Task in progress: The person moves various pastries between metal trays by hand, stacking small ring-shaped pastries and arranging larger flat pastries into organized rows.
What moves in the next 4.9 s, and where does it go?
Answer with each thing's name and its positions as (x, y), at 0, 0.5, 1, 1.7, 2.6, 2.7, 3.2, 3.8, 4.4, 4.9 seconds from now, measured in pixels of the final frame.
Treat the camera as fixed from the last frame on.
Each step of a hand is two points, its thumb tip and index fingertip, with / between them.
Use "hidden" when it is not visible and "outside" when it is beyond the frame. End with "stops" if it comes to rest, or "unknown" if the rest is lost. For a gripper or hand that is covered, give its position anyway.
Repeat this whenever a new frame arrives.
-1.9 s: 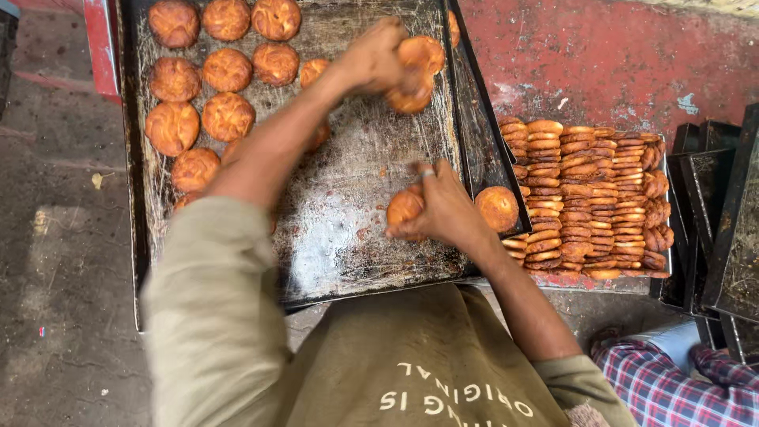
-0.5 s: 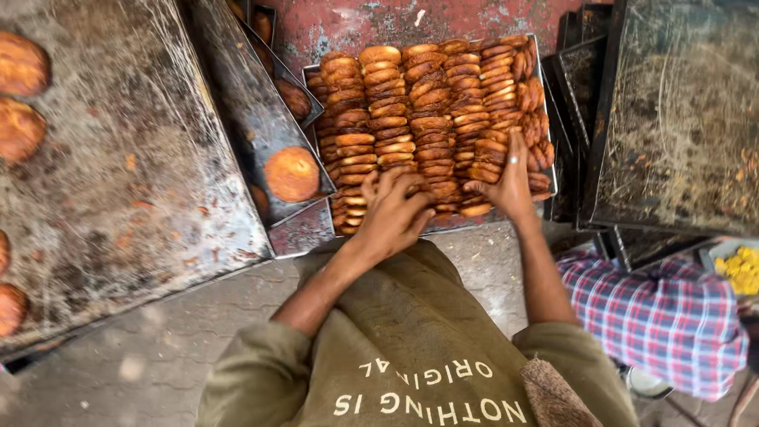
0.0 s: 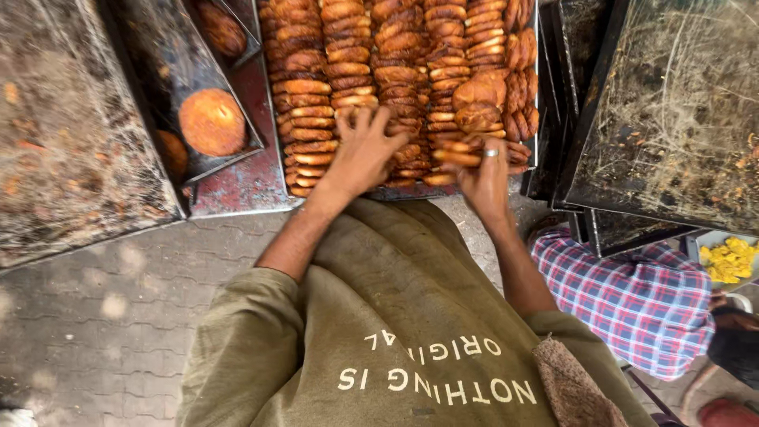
stack of round golden pastries: (480, 101) (480, 101) (466, 99) (321, 127) (95, 302) (78, 281) (179, 136) (144, 195) (98, 206) (55, 171)
left hand: (387, 160)/(406, 140) (395, 176)/(406, 155) (394, 190)/(396, 169) outside (25, 315)/outside (72, 328)/(22, 337) (223, 341)/(187, 323) (124, 342)/(121, 328) (7, 165)/outside outside
right hand: (447, 167)/(472, 138) (427, 175)/(433, 124) (461, 127)/(480, 88) (296, 165)/(338, 97) (185, 281)/(112, 269) (185, 282)/(108, 254) (209, 167)/(146, 124) (184, 224)/(110, 152) (120, 248)/(106, 140) (77, 222)/(48, 111)

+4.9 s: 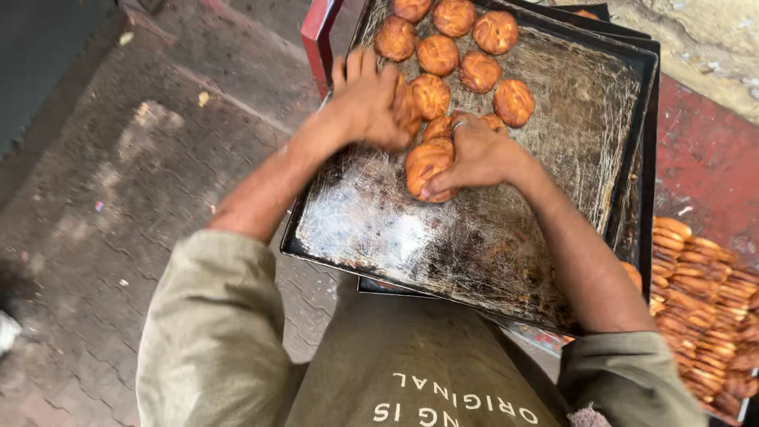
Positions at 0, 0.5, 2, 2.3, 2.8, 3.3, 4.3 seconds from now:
stack of round golden pastries: (432, 166) (401, 233) (606, 299) (661, 309) (671, 294) hidden hidden
stack of flat browned pastries: (406, 109) (376, 127) (640, 225) (683, 273) (713, 269) hidden hidden
left hand: (398, 138)/(386, 58) (392, 156)/(385, 100) (665, 216)/(660, 218) (717, 264)/(714, 257) (702, 269)/(718, 256) (607, 217)/(611, 180) (415, 188)/(401, 170)
right hand: (419, 201)/(443, 132) (389, 261)/(392, 193) (587, 338)/(679, 299) (637, 338)/(685, 310) (616, 312)/(686, 289) (634, 315)/(695, 282) (451, 230)/(485, 189)

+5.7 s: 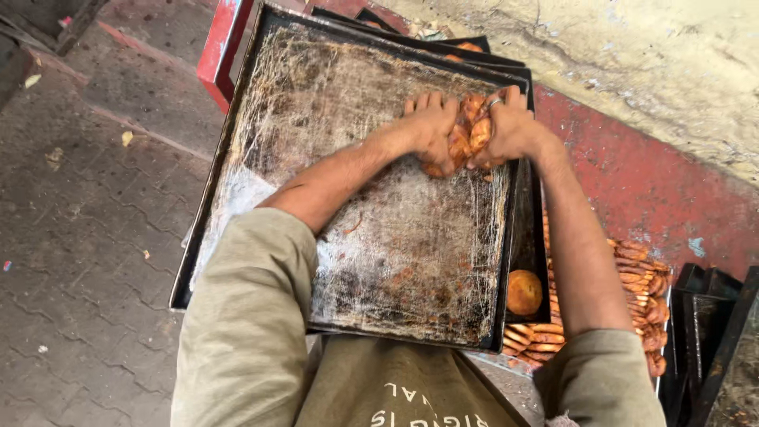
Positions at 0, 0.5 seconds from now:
small stack of round pastries: (452, 145) (433, 159)
small stack of round pastries: (479, 126) (442, 242)
left hand: (450, 176)/(451, 101) (438, 192)/(439, 129)
right hand: (479, 165)/(488, 105) (418, 269)/(455, 201)

